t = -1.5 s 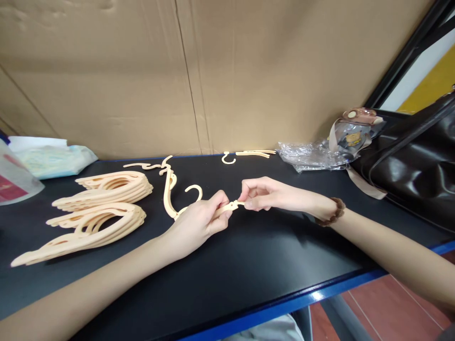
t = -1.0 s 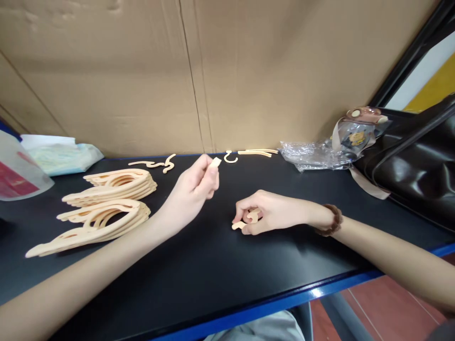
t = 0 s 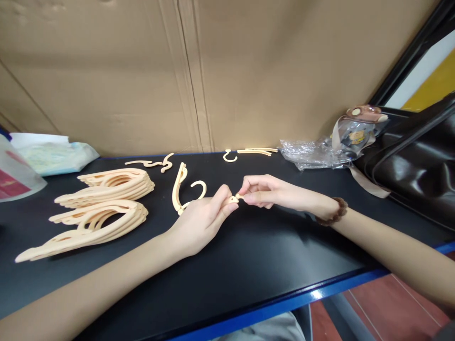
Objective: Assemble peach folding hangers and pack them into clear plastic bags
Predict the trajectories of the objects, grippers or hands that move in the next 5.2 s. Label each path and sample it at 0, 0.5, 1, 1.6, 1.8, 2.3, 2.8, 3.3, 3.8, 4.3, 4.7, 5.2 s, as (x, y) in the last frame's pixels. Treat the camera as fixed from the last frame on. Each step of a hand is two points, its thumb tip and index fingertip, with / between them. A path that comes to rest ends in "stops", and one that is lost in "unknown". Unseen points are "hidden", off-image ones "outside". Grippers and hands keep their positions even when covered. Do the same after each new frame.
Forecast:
peach folding hanger: (185, 207) (186, 208) (187, 208) (195, 204) (203, 205) (224, 196) (228, 196) (251, 197) (249, 198) (213, 226) (217, 229) (231, 225)
small peach hanger clip: (242, 197) (242, 200) (256, 202) (262, 197) (262, 190) (245, 176) (247, 176) (249, 176) (241, 180) hidden hidden hidden
left hand: (235, 202)/(224, 211) (235, 203)/(224, 213) (239, 211)/(227, 218) (236, 214)/(237, 211) (236, 213)/(248, 201) (223, 199)/(231, 196) (225, 198)/(229, 194) (222, 200)/(229, 193) (234, 209)/(234, 189) (211, 184)/(213, 183) (235, 220)/(207, 197) (232, 237)/(252, 211)
right hand: (244, 200)/(245, 202) (243, 206)/(244, 206) (243, 220)/(248, 213) (254, 203)/(251, 204) (260, 191)/(259, 197) (268, 181)/(260, 185) (253, 197)/(250, 197) (265, 171)/(260, 170) (251, 178)/(247, 180) (246, 200)/(238, 204) (247, 193)/(243, 197) (250, 188)/(248, 193)

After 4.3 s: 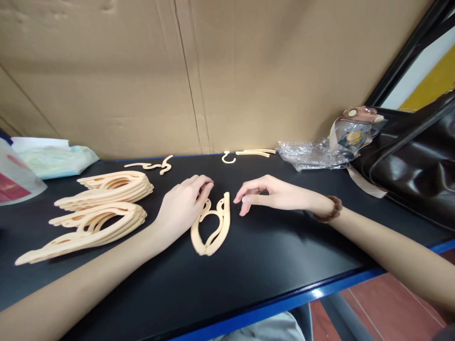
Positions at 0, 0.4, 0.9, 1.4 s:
peach folding hanger: (211, 227) (215, 230) (229, 226) (216, 220)
left hand: (209, 185)/(211, 184) (233, 221)/(206, 199) (230, 238)/(249, 212) (232, 226)/(201, 206)
right hand: (243, 201)/(236, 205) (245, 194)/(241, 199) (248, 189)/(246, 194) (247, 190)/(245, 194)

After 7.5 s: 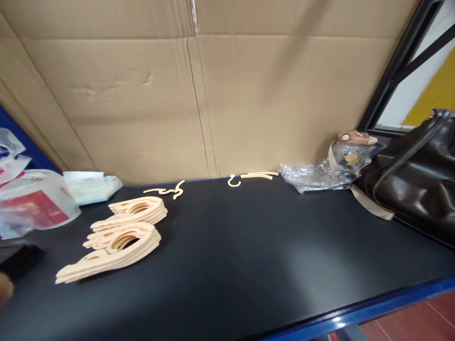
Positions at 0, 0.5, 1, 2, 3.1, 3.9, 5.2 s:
small peach hanger clip: (159, 190) (159, 190) (159, 190) (159, 190) (204, 191) (196, 199) (196, 199)
small peach hanger clip: (178, 189) (178, 189) (178, 189) (178, 189) (212, 193) (206, 194) (204, 197)
peach hanger hook: (233, 181) (233, 181) (233, 181) (233, 181) (229, 182) (227, 198) (230, 196)
curved peach hanger arm: (257, 176) (257, 176) (257, 176) (257, 176) (242, 188) (236, 207) (249, 190)
curved peach hanger arm: (263, 173) (263, 173) (263, 173) (263, 173) (244, 184) (236, 198) (255, 185)

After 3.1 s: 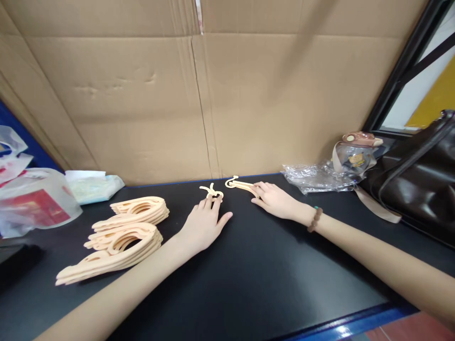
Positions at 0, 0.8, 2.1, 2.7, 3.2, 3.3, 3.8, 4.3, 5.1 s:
small peach hanger clip: (207, 190) (199, 199) (199, 199) (199, 199) (199, 199) (199, 199) (199, 199) (199, 199) (225, 194)
small peach hanger clip: (215, 193) (209, 194) (208, 197) (208, 197) (208, 197) (208, 197) (208, 197) (208, 197) (235, 197)
peach hanger hook: (231, 182) (230, 199) (233, 196) (222, 197) (221, 196) (224, 197) (244, 221) (252, 235) (246, 240)
curved peach hanger arm: (245, 189) (239, 207) (252, 191) (256, 189) (255, 190) (255, 192) (254, 206) (250, 208) (239, 217)
curved peach hanger arm: (247, 185) (239, 199) (258, 186) (259, 185) (258, 187) (257, 190) (255, 202) (248, 204) (239, 209)
left hand: (230, 213)/(221, 198) (231, 216)/(225, 201) (243, 231)/(242, 207) (240, 222)/(225, 204) (237, 222)/(225, 203) (239, 224)/(230, 205) (248, 232)/(248, 228) (246, 232)/(258, 225) (233, 215)/(237, 211)
right hand: (252, 200)/(250, 189) (258, 200)/(248, 200) (265, 196)/(264, 191) (265, 195)/(268, 194) (265, 196)/(269, 197) (268, 195)/(271, 199) (269, 202)/(272, 206) (260, 204)/(264, 208) (252, 217)/(234, 219)

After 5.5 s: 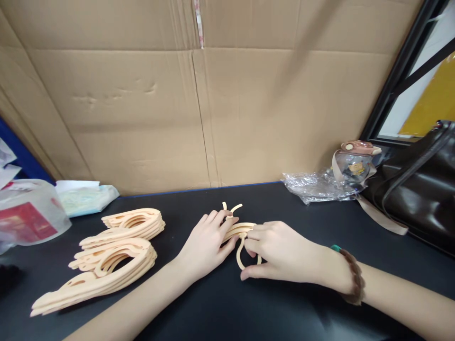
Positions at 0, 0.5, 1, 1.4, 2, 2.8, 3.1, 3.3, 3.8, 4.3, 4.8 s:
peach hanger hook: (245, 253) (257, 239) (263, 240) (260, 237) (260, 236) (251, 205) (255, 210) (259, 214) (248, 237) (244, 243) (243, 245)
curved peach hanger arm: (238, 232) (239, 231) (243, 245) (215, 281) (221, 264) (229, 245) (229, 245) (213, 254) (212, 255) (203, 261) (198, 265)
curved peach hanger arm: (240, 225) (230, 229) stops
left hand: (236, 234)/(239, 223) (236, 236)/(239, 235) (234, 238)/(241, 245) (233, 227)/(241, 231) unknown
right hand: (243, 275)/(257, 260) (273, 230)/(274, 240) (263, 241)/(265, 236) (266, 252)/(262, 248) (262, 248)/(263, 251) (262, 226)/(257, 230) (252, 235)/(246, 226) (249, 245)/(251, 240) (248, 267)/(238, 235) (245, 273)/(246, 254) (240, 276)/(244, 259)

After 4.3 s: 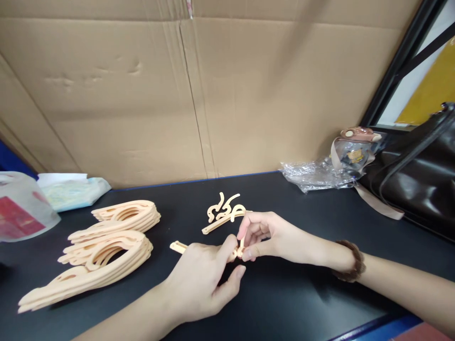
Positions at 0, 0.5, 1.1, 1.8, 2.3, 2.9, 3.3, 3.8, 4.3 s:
peach hanger hook: (242, 232) (240, 235) (244, 225) (253, 223) (219, 202) (204, 199) (223, 201) (227, 205) (233, 205)
curved peach hanger arm: (199, 252) (194, 256) (195, 254) (200, 251) (213, 235) (208, 229) (194, 244) (199, 247) (202, 246)
curved peach hanger arm: (223, 221) (223, 221) (223, 221) (223, 221) (240, 215) (244, 218) (273, 225) (260, 234) (261, 230)
left hand: (238, 264)/(236, 266) (234, 260)/(235, 267) (233, 255)/(236, 258) (233, 256)/(237, 265) (229, 228)/(229, 223) (225, 221)/(219, 223) (230, 225)/(231, 226) (231, 231)/(231, 240) (233, 234)/(239, 235)
right hand: (242, 262)/(243, 244) (237, 265)/(241, 248) (235, 254)/(239, 248) (240, 266)/(245, 261) (251, 214)/(249, 212) (255, 194)/(252, 195) (257, 198)/(250, 195) (241, 244)/(237, 237) (244, 240)/(249, 239)

